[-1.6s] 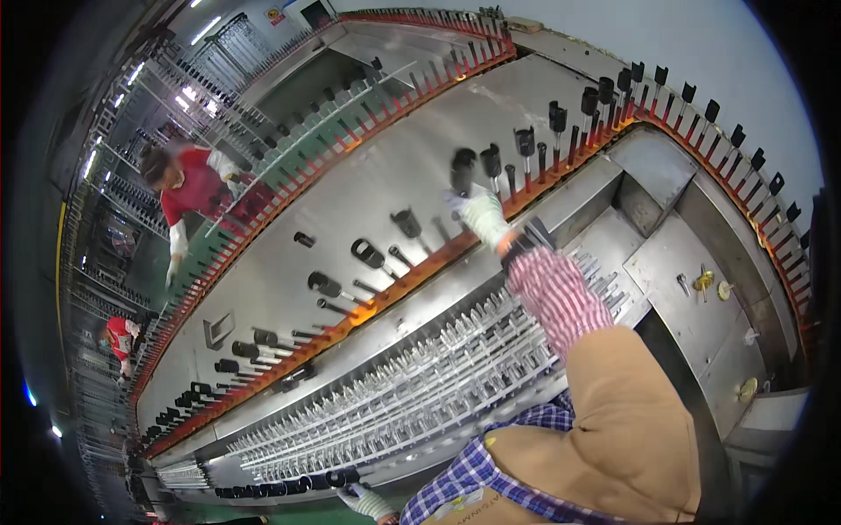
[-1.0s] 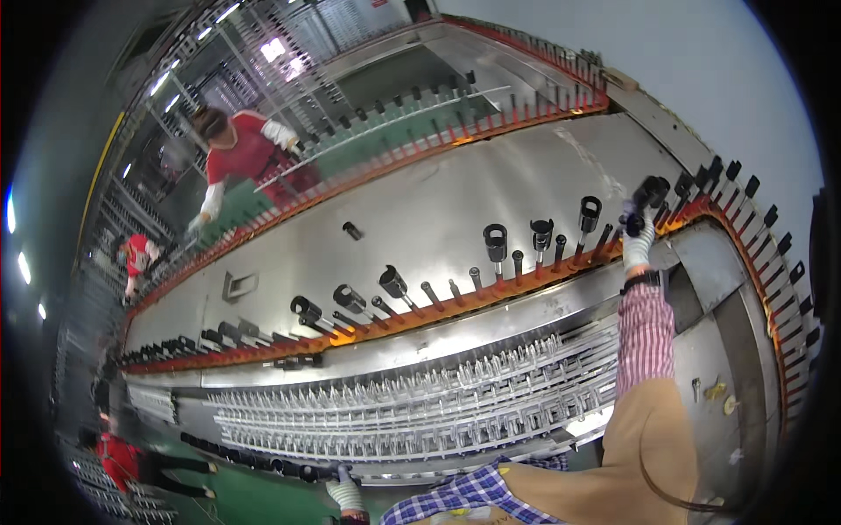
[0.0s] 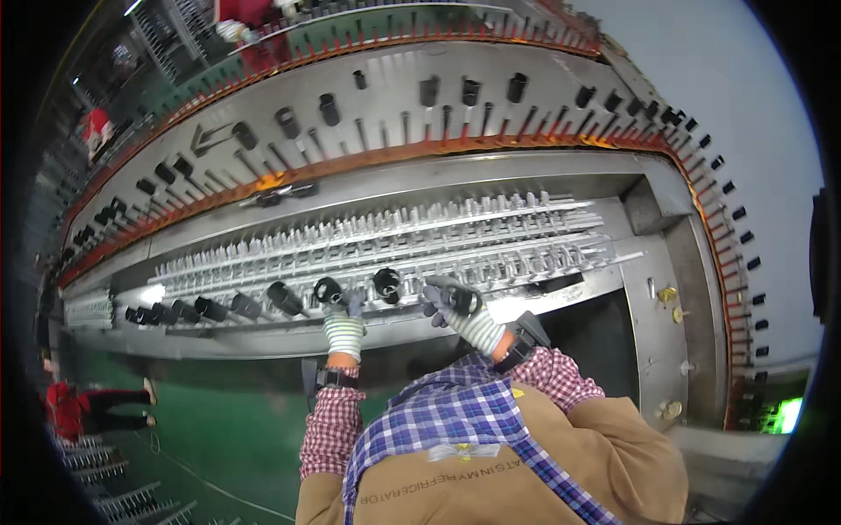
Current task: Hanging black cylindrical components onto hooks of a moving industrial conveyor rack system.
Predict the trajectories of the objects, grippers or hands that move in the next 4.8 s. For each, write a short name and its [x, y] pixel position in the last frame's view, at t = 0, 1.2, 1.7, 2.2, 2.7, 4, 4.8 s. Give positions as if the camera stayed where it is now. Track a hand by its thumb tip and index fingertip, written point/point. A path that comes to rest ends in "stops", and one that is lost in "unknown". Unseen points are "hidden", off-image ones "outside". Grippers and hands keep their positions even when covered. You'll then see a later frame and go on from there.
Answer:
long metal peg rack: [355, 310] [366, 333] [375, 321] [379, 302] [377, 279] [312, 317] [317, 315]
black cylindrical component: [460, 301] [393, 285] stops
black cylindrical component: hidden [598, 120] [633, 161] [530, 261] [510, 288] [466, 291] [466, 291]
black cylindrical component: hidden [604, 126] [638, 146] [513, 218] [468, 259] stops
black cylindrical component: hidden hidden hidden hidden hidden [665, 213] [695, 192]
black cylindrical component: hidden hidden hidden hidden hidden [682, 181] [714, 162]
left hand: [355, 303]/[346, 312] [379, 326]/[356, 322] [382, 302]/[379, 311] [393, 289]/[385, 295] [399, 267]/[373, 271] [316, 284]/[312, 281] [324, 298]/[316, 302]
right hand: [430, 295]/[429, 294] [574, 124]/[577, 126] [624, 156]/[626, 158] [505, 248]/[487, 255] [483, 280]/[471, 268] [669, 189]/[663, 184] [692, 173]/[691, 169]

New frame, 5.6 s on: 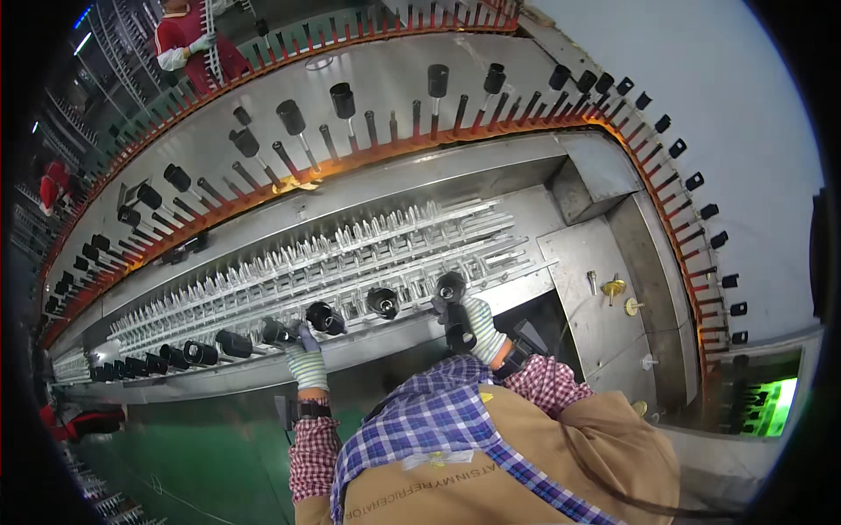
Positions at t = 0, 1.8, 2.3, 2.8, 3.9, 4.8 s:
long metal peg rack: [309, 339] [205, 409] [238, 492] outside hidden hidden
black cylindrical component: [459, 335] [376, 346] hidden hidden hidden hidden
black cylindrical component: [451, 286] [319, 348] hidden hidden hidden hidden
left hand: [303, 328]/[299, 332] [184, 417]/[182, 410] [252, 506]/[247, 501] unknown
right hand: [455, 297]/[445, 293] [422, 344]/[437, 321] [220, 514]/[211, 514] outside unknown

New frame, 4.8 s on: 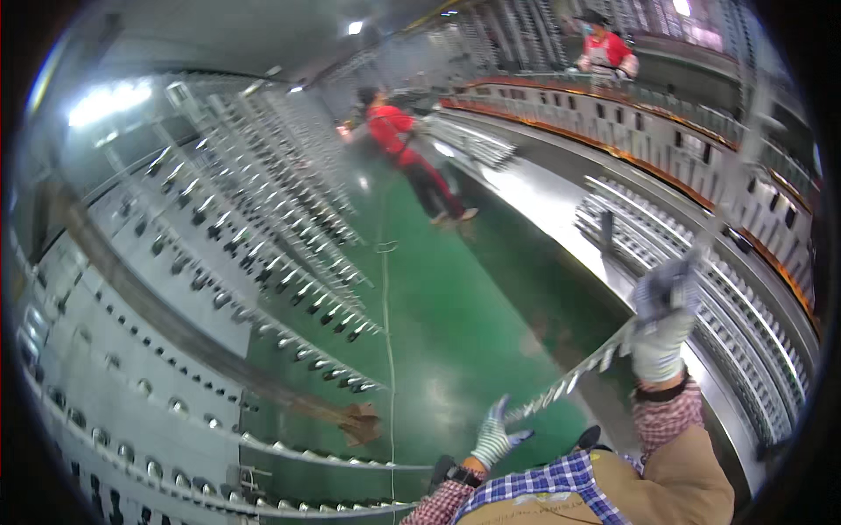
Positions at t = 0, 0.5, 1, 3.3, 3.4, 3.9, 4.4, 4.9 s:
long metal peg rack: [631, 335] [715, 357] [658, 248] [650, 246] [650, 238] [631, 226] [646, 261] [636, 283]
black cylindrical component: hidden hidden hidden [692, 184] [637, 184] [575, 186] [592, 164] [592, 164]
black cylindrical component: hidden hidden hidden [680, 183] [632, 176] [576, 183] [599, 170] [610, 174]
left hand: [528, 427]/[506, 396] [569, 290]/[569, 280] [631, 243]/[634, 241] [685, 210]/[693, 217] [634, 212]/[637, 214] [579, 218]/[571, 216] [594, 214]/[594, 214] [585, 219]/[584, 219]
right hand: [681, 274]/[666, 288] [749, 374]/[728, 360] [754, 361]/[748, 352] [659, 281]/[664, 284] [660, 274]/[665, 277] [665, 269]/[671, 275] [675, 247]/[680, 253] [755, 205]/[757, 213]

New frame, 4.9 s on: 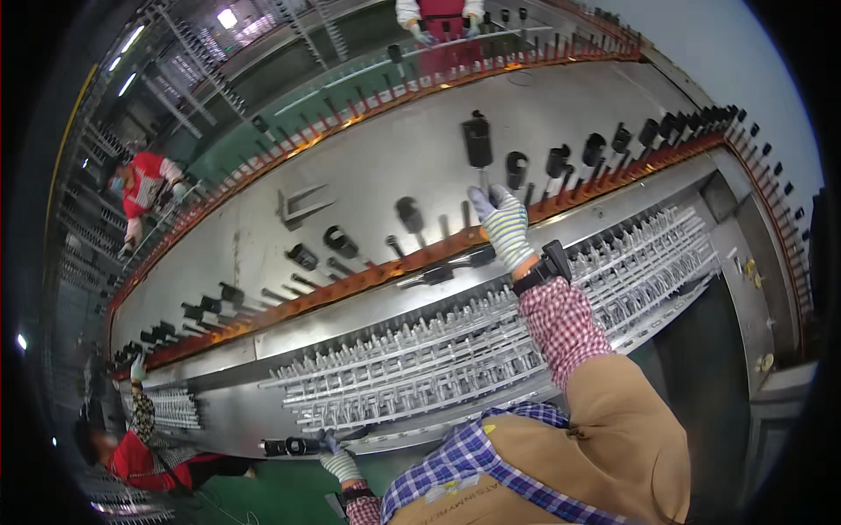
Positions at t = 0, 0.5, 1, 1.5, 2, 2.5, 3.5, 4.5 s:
long metal peg rack: [440, 415] [448, 427] [443, 418] [427, 409] [461, 394] [466, 389] [493, 396] [471, 378]
black cylindrical component: [477, 139] [617, 185] [578, 194] [389, 440] [404, 392] [388, 399] stops
black cylindrical component: hidden [597, 149] [569, 149] [365, 408] [346, 402] stops
black cylindrical component: hidden hidden hidden hidden hidden [531, 159] [665, 176] [458, 401]
black cylindrical component: hidden hidden hidden hidden hidden hidden [662, 139] [446, 359]
left hand: [328, 437]/[326, 433] [322, 438]/[318, 434] [334, 427]/[332, 425] [346, 412]/[343, 416] [340, 407]/[339, 409] [338, 422]/[320, 420] [402, 422]/[394, 410] [415, 377]/[408, 387]
right hand: [476, 195]/[483, 194] [581, 177]/[585, 171] [544, 170]/[536, 171] [373, 412]/[374, 412] [396, 407]/[404, 400] [540, 231]/[543, 225] [637, 159]/[631, 147] [454, 371]/[450, 366]

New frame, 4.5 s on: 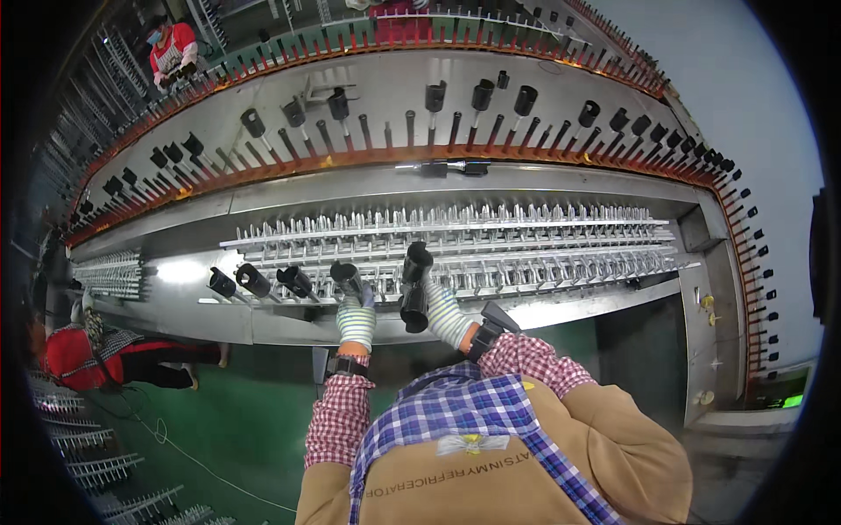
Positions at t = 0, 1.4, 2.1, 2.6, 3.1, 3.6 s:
long metal peg rack: [427, 301] [446, 310] [499, 311] [478, 295] [498, 288] [484, 302]
black cylindrical component: [415, 315] [452, 276] stops
black cylindrical component: [417, 259] [390, 275] stops
black cylindrical component: hidden [581, 118] [653, 151] [509, 305] [534, 269] [564, 265]
black cylindrical component: hidden hidden [665, 136] [490, 267] [499, 271] [499, 271]
left hand: [370, 286]/[359, 298] [341, 306]/[316, 311] [426, 294]/[412, 297] [438, 276]/[418, 285] [445, 267]/[420, 267] [400, 284]/[386, 279]
right hand: [415, 284]/[410, 281] [561, 134]/[563, 138] [638, 145]/[637, 145] [487, 297]/[480, 280] [513, 281]/[514, 275] [618, 184]/[616, 183]

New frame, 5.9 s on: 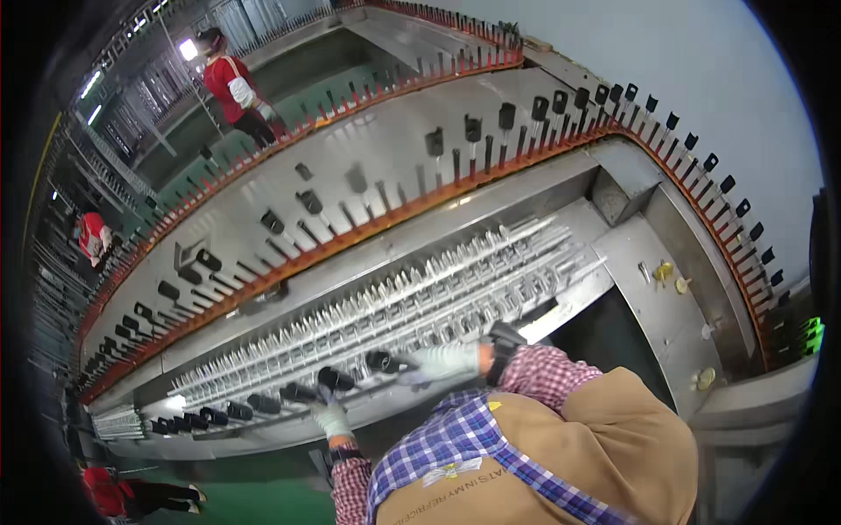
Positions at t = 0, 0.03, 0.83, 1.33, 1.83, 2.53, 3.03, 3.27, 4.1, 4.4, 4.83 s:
long metal peg rack: [401, 366] [396, 368] [390, 405] [394, 402] [400, 375] [413, 359] [407, 375] [445, 372] [446, 346] [449, 334] [413, 333]
black cylindrical component: hidden hidden [599, 134] [588, 136] [463, 364] [485, 323] [479, 310] stops
black cylindrical component: hidden hidden hidden [579, 111] [439, 342] [419, 352] stops
black cylindrical component: hidden hidden hidden hidden hidden hidden [568, 119] [574, 117] [666, 155] [571, 289] [532, 325]
black cylindrical component: hidden hidden hidden hidden hidden hidden hidden [605, 116] [672, 137] [544, 267] [512, 295]
left hand: [322, 389]/[314, 385] [323, 391]/[313, 387] [348, 400]/[339, 398] [376, 397]/[365, 390] [386, 377]/[375, 371] [375, 371]/[369, 368] [390, 393]/[375, 393] [462, 359]/[445, 356] [462, 329]/[450, 346] [466, 321]/[460, 319] [396, 353]/[395, 348]
right hand: [403, 376]/[396, 370] [414, 354]/[407, 347] [584, 130]/[582, 131] [562, 126]/[554, 132] [450, 349]/[441, 349] [478, 351]/[472, 331] [578, 168]/[578, 169] [576, 133]/[574, 133] [644, 145]/[643, 139] [551, 276]/[538, 287] [526, 307]/[519, 306]

